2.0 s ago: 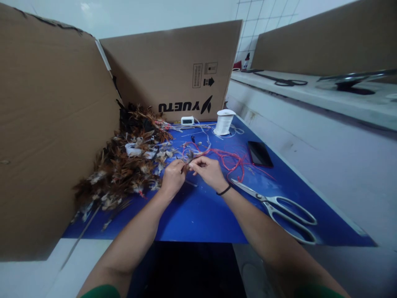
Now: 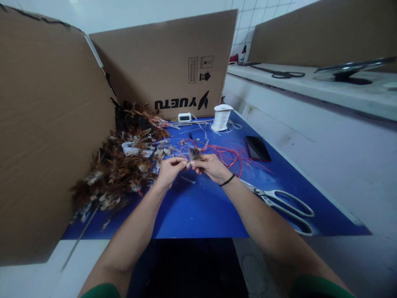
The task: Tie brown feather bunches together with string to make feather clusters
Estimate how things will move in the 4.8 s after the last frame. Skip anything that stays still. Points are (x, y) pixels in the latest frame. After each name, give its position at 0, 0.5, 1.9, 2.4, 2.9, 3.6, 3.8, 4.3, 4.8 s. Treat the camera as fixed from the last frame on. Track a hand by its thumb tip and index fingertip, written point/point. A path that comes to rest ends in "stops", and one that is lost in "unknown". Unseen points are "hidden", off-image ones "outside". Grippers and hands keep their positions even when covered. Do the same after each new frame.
small grey-brown feather bunch: (193, 156) (193, 157) (193, 158) (191, 161) (192, 163) (192, 166) stops
left hand: (188, 162)/(188, 162) (187, 164)/(190, 161) (187, 160)/(184, 162) (190, 163)/(186, 162) (195, 167)/(189, 166) stops
right hand: (191, 163)/(193, 165) (191, 165)/(193, 167) (192, 165)/(192, 165) (194, 164)/(194, 154) (196, 162)/(196, 156) (196, 162)/(191, 159) (196, 165)/(191, 166) (194, 166)/(194, 169) (195, 168)/(194, 170)

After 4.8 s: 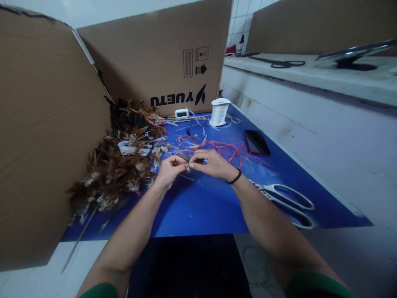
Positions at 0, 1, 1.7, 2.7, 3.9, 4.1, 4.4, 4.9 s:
small grey-brown feather bunch: (188, 166) (191, 171) (192, 172) (193, 166) (187, 167) (190, 166) (191, 160) (160, 152)
left hand: (190, 165)/(185, 164) (189, 163)/(180, 160) (189, 164)/(179, 159) (186, 162)/(175, 156) (188, 161)/(186, 163) (189, 162)/(187, 164) (188, 164)/(187, 165) (157, 149)/(156, 150)
right hand: (192, 165)/(191, 168) (187, 165)/(189, 165) (188, 165)/(191, 166) (196, 163)/(196, 165) (188, 168)/(188, 165) (190, 167)/(192, 168) (193, 161)/(193, 160) (197, 159)/(196, 156)

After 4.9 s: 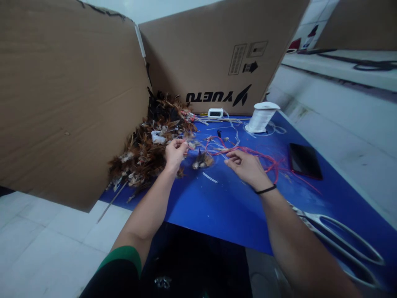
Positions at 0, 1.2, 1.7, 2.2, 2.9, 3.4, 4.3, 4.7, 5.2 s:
small grey-brown feather bunch: (190, 146) (195, 132) hidden hidden (206, 138) (219, 147) (241, 143) (244, 143) (239, 143)
left hand: (187, 142)/(186, 143) (195, 132)/(193, 134) (192, 141)/(194, 141) (201, 136)/(207, 134) (204, 134)/(202, 135) (215, 147)/(214, 148) (187, 151)/(189, 151) (198, 139)/(199, 138) (180, 148)/(178, 149)
right hand: (226, 161)/(226, 157) (226, 167)/(225, 166) (230, 166)/(229, 166) (230, 165)/(229, 164) (231, 168)/(231, 168) (221, 150)/(221, 145) (251, 147)/(248, 147) (253, 146)/(251, 145) (245, 148)/(245, 147)

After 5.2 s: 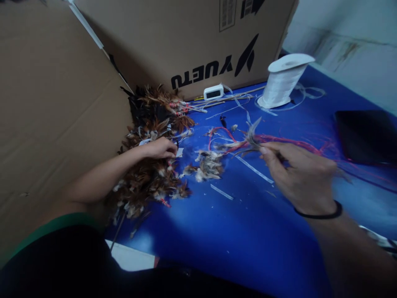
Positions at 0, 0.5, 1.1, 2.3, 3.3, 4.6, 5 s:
small grey-brown feather bunch: (251, 142) (249, 142) (242, 148) (246, 148) (246, 148) (240, 151) (241, 151)
brown feather bunch with pink tie: (169, 162) (162, 151) hidden hidden hidden hidden hidden
left hand: (175, 157)/(173, 158) (166, 140)/(166, 140) (113, 170)/(116, 162) (166, 145)/(169, 144) (162, 126)/(162, 123) (108, 185)/(121, 180) (136, 146)/(143, 146)
right hand: (264, 150)/(262, 147) (262, 152)/(259, 148) (254, 156)/(253, 152) (255, 155)/(252, 153) (255, 155)/(251, 154) (249, 157)/(251, 155) (249, 157)/(250, 155)

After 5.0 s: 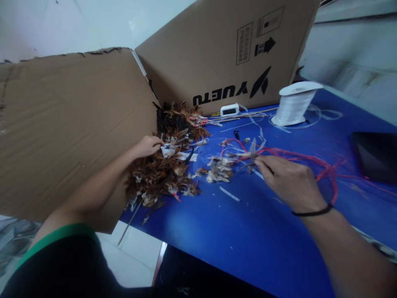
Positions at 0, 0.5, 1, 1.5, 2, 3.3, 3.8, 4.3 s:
brown and white feather bunch: hidden (185, 141) (186, 138) (190, 133) (197, 133) hidden hidden hidden
left hand: (160, 146)/(164, 147) (183, 147)/(184, 142) (183, 141)/(185, 137) (188, 134)/(190, 128) (195, 132)/(199, 126) (198, 128)/(195, 127) (202, 125)/(200, 121) (204, 123)/(204, 119)

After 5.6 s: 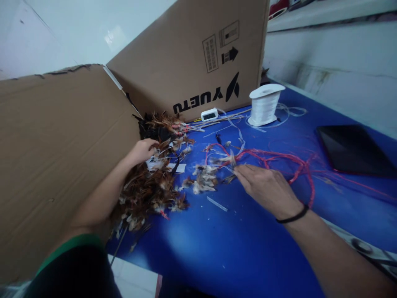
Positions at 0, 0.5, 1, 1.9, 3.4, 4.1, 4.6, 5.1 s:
left hand: (153, 152)/(160, 146) (176, 148)/(180, 143) (180, 139)/(177, 138) (179, 146)/(183, 139) (177, 139)/(178, 138) (179, 139)/(184, 138) (183, 140)/(188, 138) (186, 150)/(191, 150)

